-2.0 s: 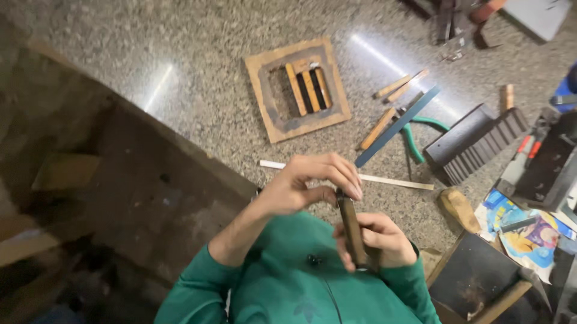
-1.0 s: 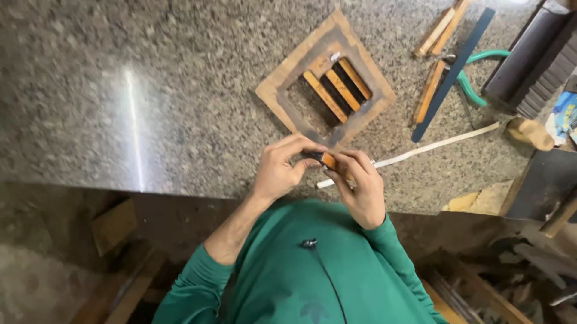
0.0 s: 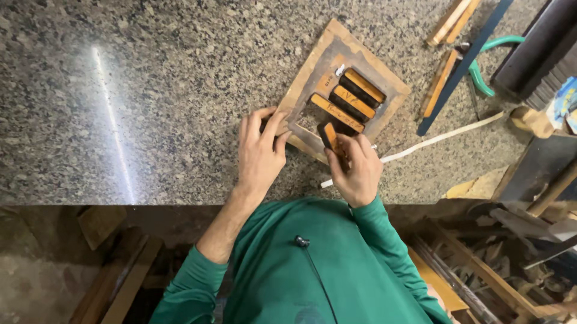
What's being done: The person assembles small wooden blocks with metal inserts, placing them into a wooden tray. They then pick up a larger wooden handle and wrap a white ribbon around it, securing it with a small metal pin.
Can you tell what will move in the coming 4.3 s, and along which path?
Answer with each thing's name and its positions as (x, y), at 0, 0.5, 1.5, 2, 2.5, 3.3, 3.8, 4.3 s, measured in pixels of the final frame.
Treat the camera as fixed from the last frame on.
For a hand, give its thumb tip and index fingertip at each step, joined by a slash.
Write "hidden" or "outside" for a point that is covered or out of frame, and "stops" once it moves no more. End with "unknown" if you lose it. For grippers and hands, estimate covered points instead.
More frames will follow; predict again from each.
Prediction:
wooden block with dark metal band: (334, 144) (341, 147) (328, 131) (326, 130) (330, 129) (339, 131) (328, 132) (327, 132)
left hand: (288, 134)/(283, 112) (317, 178)/(321, 155) (288, 134)/(287, 117) (285, 133)/(285, 117) (288, 142)/(286, 128) (330, 138)/(344, 120) (319, 132)/(337, 125) (318, 130)/(335, 126)
right hand: (329, 152)/(339, 138) (334, 154)/(357, 133) (334, 140)/(337, 127) (333, 136)/(337, 125) (336, 135)/(341, 122) (434, 138)/(456, 128) unknown

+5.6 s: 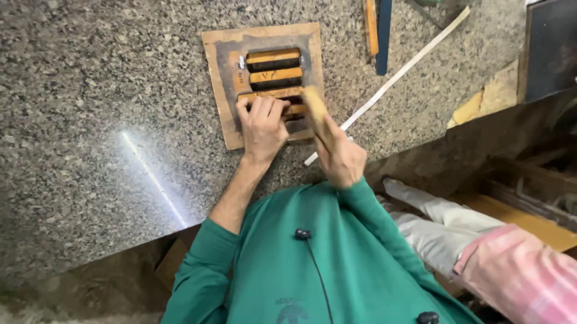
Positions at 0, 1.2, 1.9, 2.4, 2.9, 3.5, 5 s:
square wooden tray with slats: (266, 83) (262, 80) (264, 85) (260, 79) (251, 83) (264, 78) (261, 58)
wooden block with dark metal band: (275, 113) (263, 111) (270, 113) (269, 107) (263, 110) (267, 107) (250, 80)
chunky wooden mallet block: (317, 115) (237, 130) (386, 116) (417, 131) (437, 104) (431, 90) (445, 90)
left hand: (280, 116)/(286, 107) (203, 133)/(202, 124) (271, 136)/(269, 114) (267, 141)/(272, 124) (284, 125)/(277, 109) (314, 118)/(291, 112) (286, 121)/(268, 106)
right hand: (322, 141)/(334, 121) (262, 153)/(252, 132) (385, 131)/(401, 118) (422, 142)/(427, 130) (443, 118)/(450, 105) (442, 99)/(436, 87) (457, 96)/(450, 88)

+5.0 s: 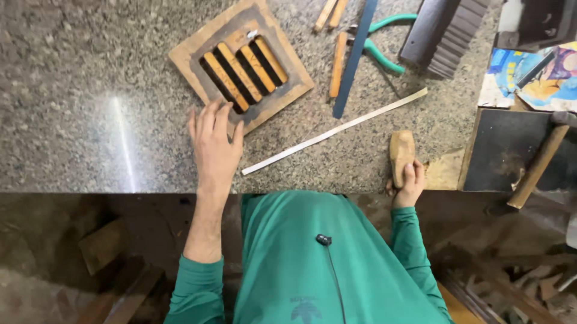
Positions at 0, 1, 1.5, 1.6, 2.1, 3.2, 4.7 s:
chunky wooden mallet block: (402, 157) (486, 91) stops
long orange wooden slat: (337, 65) (335, 60) (303, 154) (292, 157) (248, 125) (294, 138) (355, 137)
blue steel strip: (355, 57) (355, 57) (355, 57) (355, 57) (355, 57) (355, 57) (328, 12)
left hand: (241, 125)/(228, 105) (274, 159)/(267, 148) (278, 158)/(272, 143) (288, 162)/(285, 144) (254, 127)/(255, 121) (280, 134)/(264, 115) (319, 70)/(310, 38)
right hand: (410, 165)/(407, 158) (322, 84)/(334, 67) (315, 153)/(313, 141) (304, 157)/(299, 144) (306, 139)/(306, 125) (319, 157)/(323, 144) (364, 155)/(373, 145)

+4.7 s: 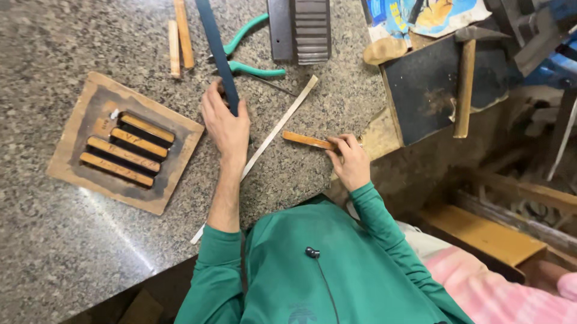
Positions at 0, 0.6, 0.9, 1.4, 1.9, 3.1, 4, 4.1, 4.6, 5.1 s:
long orange wooden slat: (310, 141) (309, 143) (316, 142) (360, 116) (362, 121) (345, 119) (342, 118) (343, 120) (363, 118) (363, 118)
blue steel strip: (217, 52) (217, 59) (227, 64) (234, 75) (234, 75) (210, 64) (295, 114) (312, 123) (367, 123) (404, 122)
left hand: (245, 100)/(218, 79) (238, 98)/(216, 77) (247, 103)/(223, 84) (297, 116)/(278, 104) (295, 116)/(279, 106) (242, 99)/(217, 92) (290, 135)/(274, 124) (305, 138)/(290, 125) (368, 135)/(357, 117) (411, 128)/(399, 110)
right hand: (329, 152)/(331, 139) (326, 150)/(330, 139) (333, 150)/(334, 139) (375, 120)/(376, 111) (371, 121)/(370, 111) (359, 124)/(357, 108) (361, 125)/(355, 105) (361, 126)/(355, 106) (415, 96)/(405, 82) (449, 76)/(438, 74)

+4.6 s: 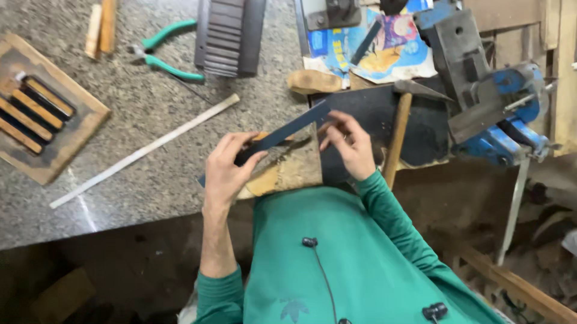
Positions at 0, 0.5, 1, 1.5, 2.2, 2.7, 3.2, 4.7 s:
long orange wooden slat: (261, 137) (261, 137) (261, 137) (261, 137) (261, 137) (261, 137) (278, 142) (338, 132)
blue steel strip: (266, 143) (318, 152) (323, 154) (315, 151) (270, 139) (255, 122) (257, 108) (257, 108)
white ribbon strip: (145, 150) (145, 150) (145, 150) (145, 150) (145, 150) (145, 150) (163, 148) (375, 153)
left hand: (266, 155)/(257, 134) (313, 161)/(303, 141) (321, 162)/(316, 145) (320, 157)/(317, 139) (274, 139)/(280, 125) (251, 125)/(253, 109) (221, 125)/(212, 119) (355, 159)/(354, 154)
right hand: (332, 134)/(329, 118) (371, 124)/(364, 120) (373, 122)/(361, 123) (371, 123)/(357, 124) (354, 128)/(343, 128) (348, 135)/(339, 133) (302, 149)/(299, 135) (385, 131)/(379, 113)

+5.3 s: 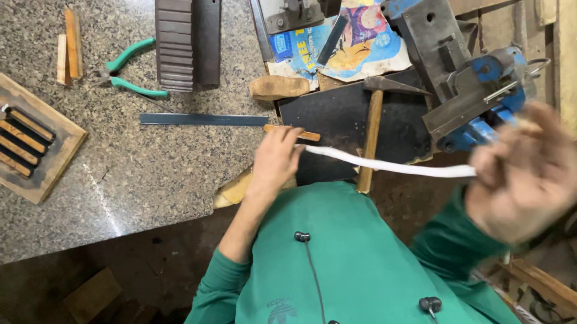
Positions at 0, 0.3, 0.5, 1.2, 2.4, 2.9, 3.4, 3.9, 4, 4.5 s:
long orange wooden slat: (293, 133) (290, 136) (316, 145) (330, 175) (319, 177) (318, 174) (315, 171) (313, 168) stops
white ribbon strip: (397, 167) (420, 153) (374, 142) (343, 186) (338, 182) (336, 182) (333, 183) (324, 186) stops
left hand: (303, 145)/(300, 130) (308, 143)/(310, 132) (317, 156)/(319, 138) (331, 192)/(337, 166) (329, 184)/(331, 164) (330, 181)/(330, 160) (329, 177)/(328, 156) (327, 170)/(325, 152) (326, 169)/(324, 151) (326, 173)/(325, 156)
right hand: (515, 141)/(521, 124) (476, 155)/(483, 146) (405, 160)/(406, 142) (364, 168)/(358, 156) (353, 173)/(354, 160) (353, 171)/(352, 159) (348, 174)/(347, 156) (339, 173)/(343, 152) (336, 170)/(341, 149) (332, 173)/(339, 150)

